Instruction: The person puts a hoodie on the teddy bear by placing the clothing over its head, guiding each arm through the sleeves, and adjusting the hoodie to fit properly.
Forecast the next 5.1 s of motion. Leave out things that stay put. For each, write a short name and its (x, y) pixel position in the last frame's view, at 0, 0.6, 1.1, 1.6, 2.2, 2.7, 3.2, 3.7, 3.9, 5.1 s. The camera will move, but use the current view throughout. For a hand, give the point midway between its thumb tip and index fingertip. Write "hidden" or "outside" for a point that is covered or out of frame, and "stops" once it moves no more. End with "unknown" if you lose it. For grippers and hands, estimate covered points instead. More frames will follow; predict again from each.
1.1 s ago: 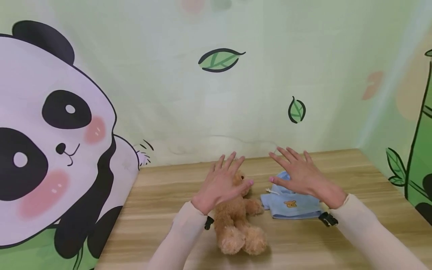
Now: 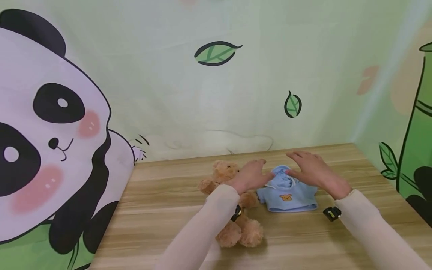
small light blue hoodie: (287, 194) (287, 194) (287, 194) (287, 193) (287, 193) (287, 192) (287, 182) (278, 172) (275, 171) (238, 174)
left hand: (263, 164) (265, 175) (265, 180) (263, 180) (262, 183) (263, 181) (267, 170) (261, 160) (258, 159) (220, 162)
right hand: (279, 160) (285, 168) (289, 173) (291, 178) (289, 181) (289, 178) (290, 171) (283, 162) (281, 160) (249, 160)

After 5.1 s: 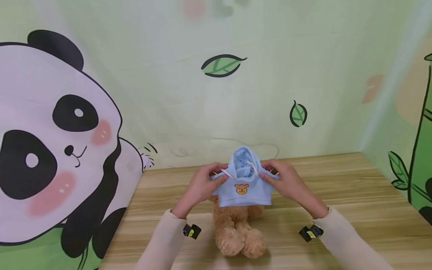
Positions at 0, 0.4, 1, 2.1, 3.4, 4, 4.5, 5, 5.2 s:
brown teddy bear: (236, 217) (236, 217) (236, 217) (229, 223) (257, 209) (256, 207) (260, 203) stops
small light blue hoodie: (243, 182) (239, 191) (238, 196) (230, 195) (254, 183) stops
left hand: (225, 169) (221, 174) (218, 178) (207, 183) (228, 178) (236, 185) (239, 189) stops
right hand: (254, 168) (251, 177) (249, 184) (245, 191) (267, 176) (266, 176) (260, 176) (259, 186) (260, 188)

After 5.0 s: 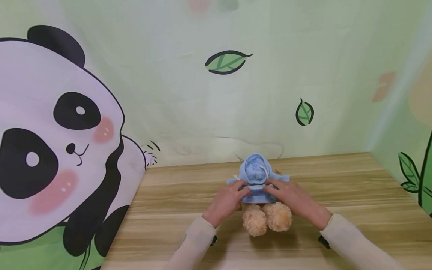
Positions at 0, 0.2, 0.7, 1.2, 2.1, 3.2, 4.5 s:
small light blue hoodie: (257, 181) (257, 182) (258, 180) (258, 175) (261, 153) (262, 146) (264, 155)
left hand: (241, 191) (242, 191) (241, 189) (242, 175) (248, 154) (245, 152) (251, 162)
right hand: (263, 186) (263, 188) (267, 185) (263, 174) (267, 150) (264, 155) (268, 162)

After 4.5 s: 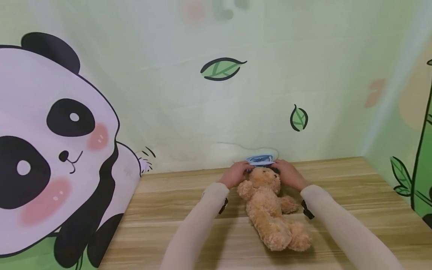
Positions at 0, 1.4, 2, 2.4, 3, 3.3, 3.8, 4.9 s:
brown teddy bear: (266, 207) (259, 203) (254, 203) (255, 202) stops
small light blue hoodie: (260, 160) (258, 164) (258, 166) (257, 168) (255, 169) (256, 170) (255, 170) (252, 171)
left hand: (247, 168) (244, 176) (243, 172) (245, 176) (242, 177) (238, 179) stops
right hand: (264, 167) (259, 173) (254, 173) (256, 177) (258, 178) stops

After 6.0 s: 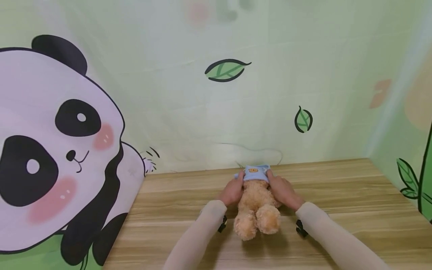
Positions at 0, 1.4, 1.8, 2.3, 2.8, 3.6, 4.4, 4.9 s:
small light blue hoodie: (255, 173) (255, 175) (255, 175) (256, 175) (254, 178) (255, 181) (254, 184) (254, 187)
left hand: (241, 176) (239, 179) (237, 180) (244, 180) (242, 189) (242, 193) stops
right hand: (262, 176) (261, 177) (263, 180) (256, 180) (255, 188) (257, 192) stops

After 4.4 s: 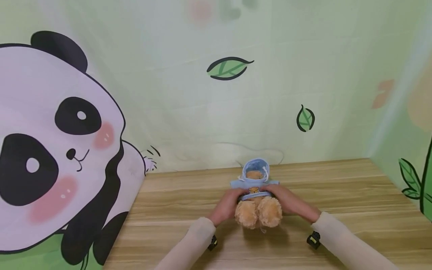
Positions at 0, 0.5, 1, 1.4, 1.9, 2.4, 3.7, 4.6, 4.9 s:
small light blue hoodie: (255, 184) (255, 186) (256, 190) (255, 190) (253, 188) (252, 184) (261, 171) (255, 170) (257, 173)
left hand: (243, 193) (242, 193) (243, 195) (242, 196) (242, 196) (238, 194) (235, 182) (243, 185) (243, 182)
right hand: (257, 191) (258, 194) (256, 194) (259, 195) (257, 191) (258, 188) (251, 181) (264, 176) (266, 179)

